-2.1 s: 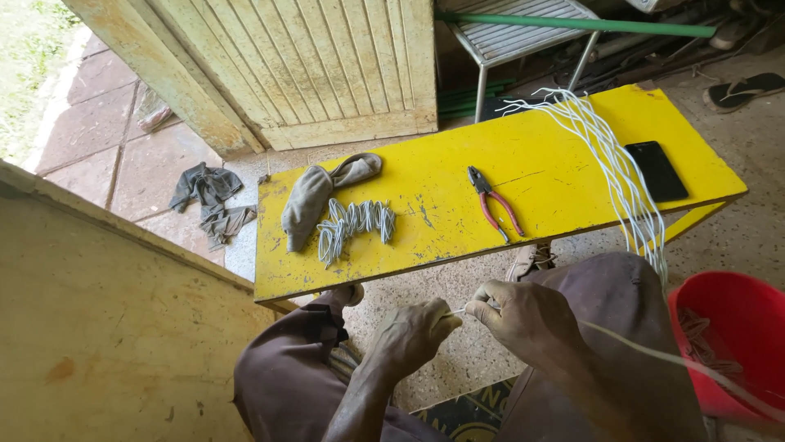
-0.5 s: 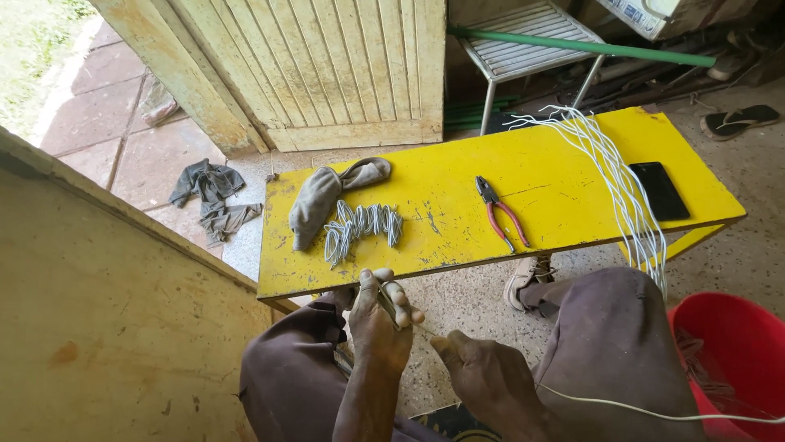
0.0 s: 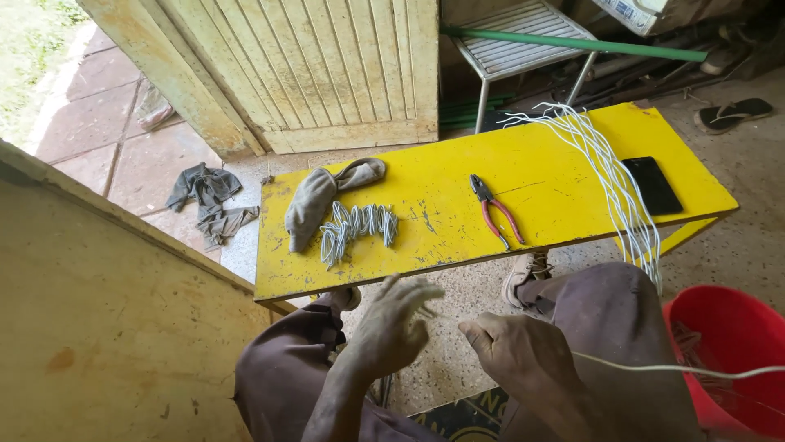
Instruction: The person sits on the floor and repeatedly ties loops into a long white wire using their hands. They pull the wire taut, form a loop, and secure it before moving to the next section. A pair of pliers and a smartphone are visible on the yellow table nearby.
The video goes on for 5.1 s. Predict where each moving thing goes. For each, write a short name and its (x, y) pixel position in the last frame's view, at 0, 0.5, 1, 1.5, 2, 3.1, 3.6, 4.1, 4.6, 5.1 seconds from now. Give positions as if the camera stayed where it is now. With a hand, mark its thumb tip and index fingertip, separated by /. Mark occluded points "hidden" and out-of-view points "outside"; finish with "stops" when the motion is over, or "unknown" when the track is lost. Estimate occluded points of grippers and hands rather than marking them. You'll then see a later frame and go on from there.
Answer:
white wire: (449, 319) (454, 325) (444, 297) (403, 293) (394, 329) (427, 312) (451, 302) (436, 295) (388, 311) (382, 324)
left hand: (423, 325)/(441, 295) (432, 330)/(449, 349) (428, 310)/(429, 321) (377, 281)/(404, 284) (357, 278)/(381, 288) (389, 304)/(398, 270) (428, 316)/(416, 326) (399, 298)/(411, 316) (354, 284)/(381, 294) (342, 279)/(372, 292)
right hand: (464, 331)/(486, 350) (463, 324)/(497, 327) (458, 293)/(484, 303) (428, 334)/(425, 291) (414, 356)/(413, 345) (477, 341)/(469, 349) (476, 300)/(482, 299) (462, 299)/(470, 298) (426, 364)/(405, 322) (405, 344)/(429, 351)

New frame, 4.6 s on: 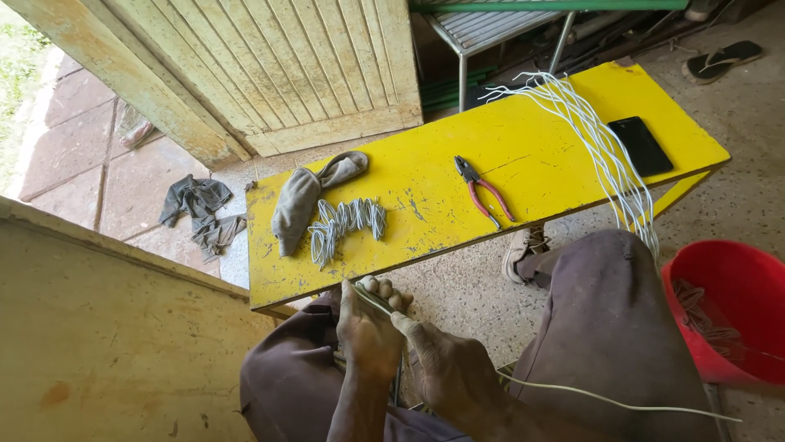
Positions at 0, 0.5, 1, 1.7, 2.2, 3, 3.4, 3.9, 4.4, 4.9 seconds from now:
white wire: (380, 304) (376, 317) (393, 303) (426, 282) (387, 294) (386, 292) (410, 305) (418, 291) (365, 281) (349, 309)
left hand: (344, 281)/(372, 288) (330, 278)/(362, 286) (358, 296)/(365, 269) (401, 293)/(403, 309) (355, 274)/(378, 273) (350, 286)/(357, 270) (408, 307)/(403, 304) (420, 304)/(412, 315) (338, 274)/(367, 277) (305, 288)/(335, 282)
right hand: (423, 353)/(398, 313) (402, 334)/(428, 338) (426, 328)/(456, 336) (464, 272)/(502, 290) (431, 309)/(437, 311) (433, 313)/(437, 306) (432, 301)/(444, 306) (456, 275)/(472, 278) (411, 298)/(408, 315) (393, 343)/(419, 375)

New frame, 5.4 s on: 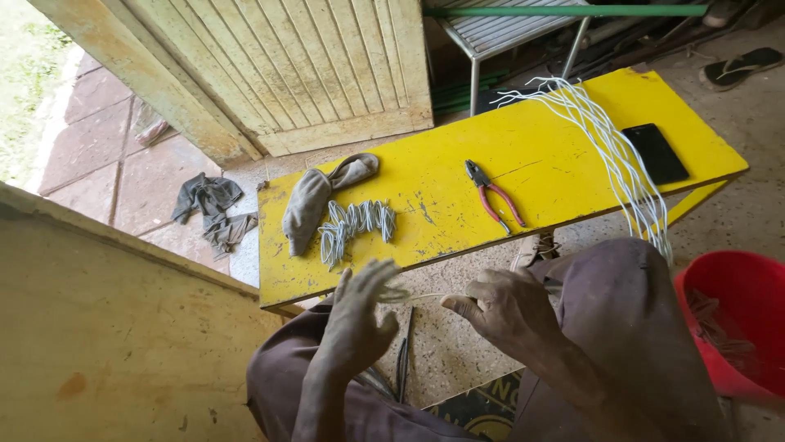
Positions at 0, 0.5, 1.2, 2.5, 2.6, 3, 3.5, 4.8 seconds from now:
white wire: (395, 296) (415, 306) (405, 311) (425, 311) (424, 313) (423, 300) (396, 306) (400, 323)
left hand: (384, 315)/(396, 269) (436, 306)/(411, 327) (371, 278)/(406, 279) (442, 318)/(421, 329) (441, 318)/(424, 327) (413, 290)/(431, 314) (371, 281)/(419, 278) (373, 290)/(408, 318)
right hand: (446, 303)/(483, 312) (451, 292)/(488, 296) (431, 325)/(425, 373) (443, 305)/(493, 300) (445, 303)/(495, 296) (440, 286)/(443, 320) (445, 291)/(453, 317) (412, 377)/(420, 376)

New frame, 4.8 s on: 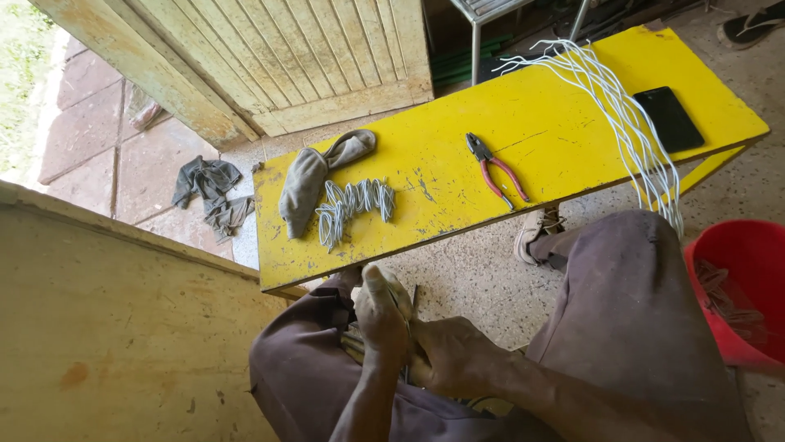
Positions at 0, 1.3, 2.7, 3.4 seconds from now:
white wire: (397, 307) (319, 220) (320, 234) (320, 234)
left hand: (369, 274)/(406, 302) (330, 221)/(305, 204) (417, 258)/(418, 250) (417, 259)/(416, 251)
right hand: (411, 360)/(419, 359) (433, 299)/(442, 306) (630, 139)/(636, 140) (628, 150)/(638, 148)

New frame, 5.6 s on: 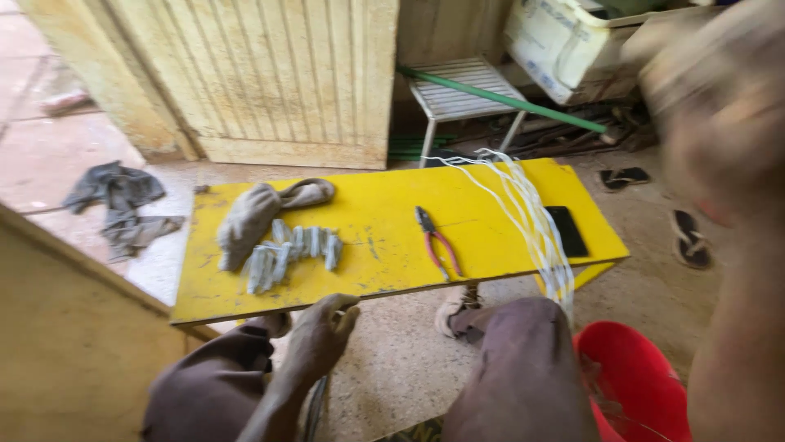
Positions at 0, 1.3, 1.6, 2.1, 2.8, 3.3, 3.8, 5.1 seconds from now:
white wire: hidden (497, 333) (496, 334) (484, 356) (473, 357) (462, 374) (497, 361) (383, 317)
left hand: (357, 310)/(358, 303) (360, 308)/(356, 307) (359, 309)/(360, 304) (355, 296)/(367, 296) (349, 306)/(378, 291) (346, 298)/(369, 305) (344, 303)/(360, 302) (310, 299)/(333, 291)
right hand: (591, 98)/(586, 109) (418, 310)/(425, 313) (418, 310)/(420, 303) (406, 316)/(405, 289) (397, 319)/(403, 319) (389, 328)/(394, 329) (404, 324)/(422, 342) (414, 324)/(425, 353)

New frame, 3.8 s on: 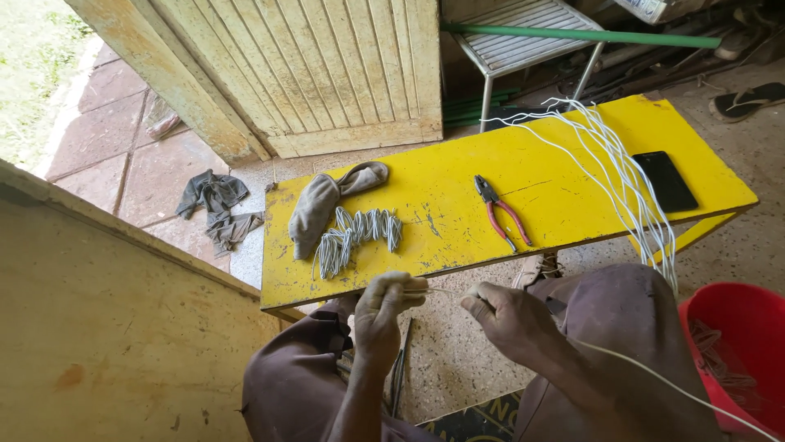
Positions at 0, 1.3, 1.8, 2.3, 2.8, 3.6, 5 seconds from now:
white wire: (569, 339) (440, 298) (433, 320) (415, 337) (452, 316) (444, 293) (412, 352)
left hand: (399, 287)/(414, 284) (365, 285)/(387, 275) (336, 291)/(381, 309) (334, 291)/(367, 313) (435, 324)/(431, 338) (416, 301)/(429, 300) (286, 302)/(336, 305)
right hand: (463, 303)/(484, 319) (472, 303)/(488, 332) (456, 322)/(479, 353) (440, 345)/(443, 343) (468, 318)/(501, 333) (474, 305)/(482, 311) (430, 358)/(449, 378)

